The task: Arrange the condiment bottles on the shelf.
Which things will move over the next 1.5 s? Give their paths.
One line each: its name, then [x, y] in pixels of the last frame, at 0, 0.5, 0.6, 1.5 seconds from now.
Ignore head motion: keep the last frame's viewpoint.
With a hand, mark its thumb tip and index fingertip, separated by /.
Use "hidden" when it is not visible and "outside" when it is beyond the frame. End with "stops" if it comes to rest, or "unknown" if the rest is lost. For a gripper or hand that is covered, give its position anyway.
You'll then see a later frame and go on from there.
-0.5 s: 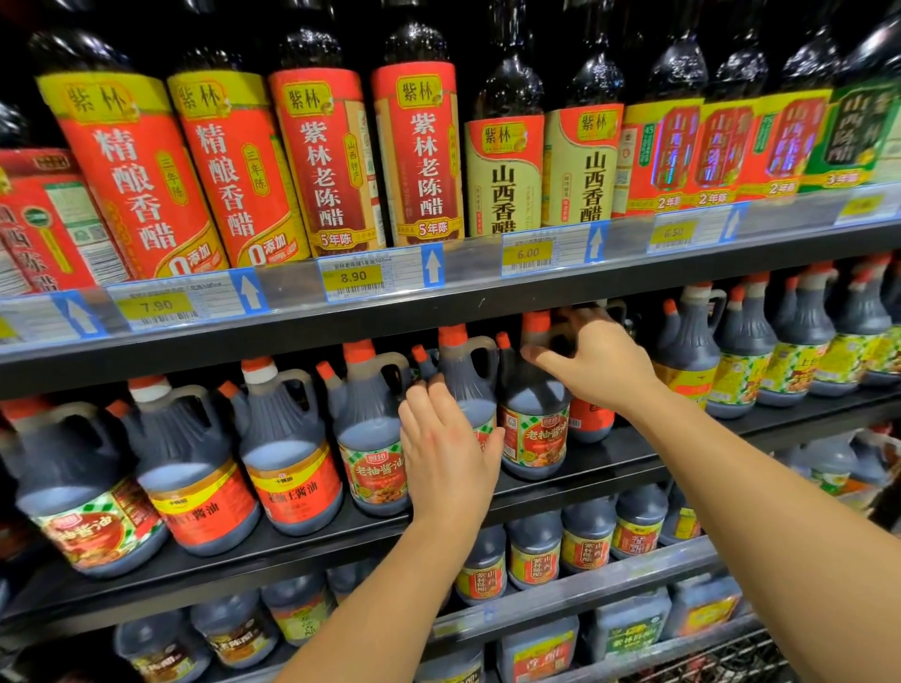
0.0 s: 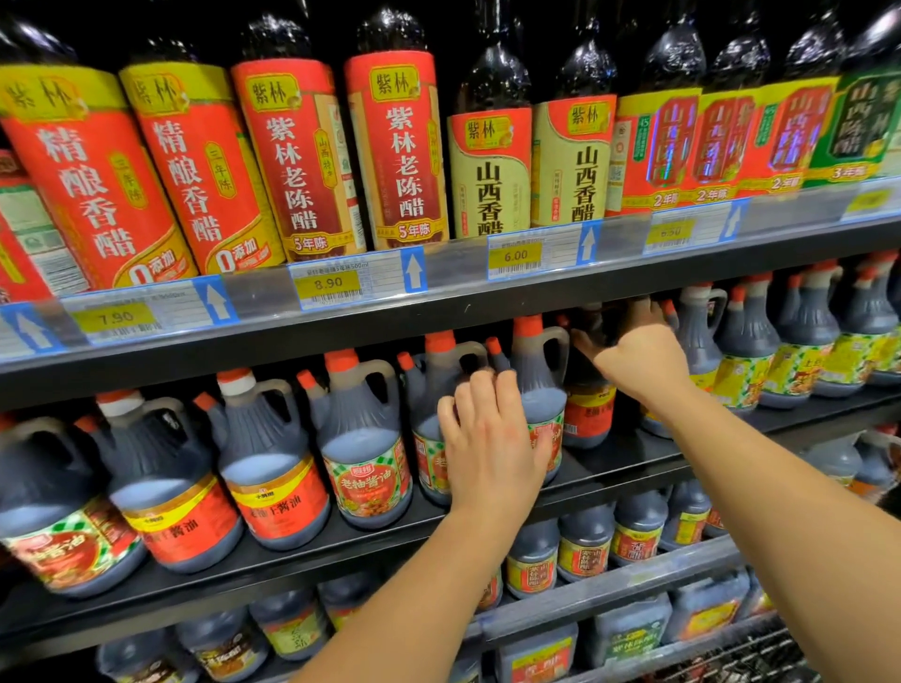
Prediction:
right hand: [565, 329]/[620, 316] [564, 356]/[583, 340] [564, 355]/[584, 338] [580, 364]/[614, 350]

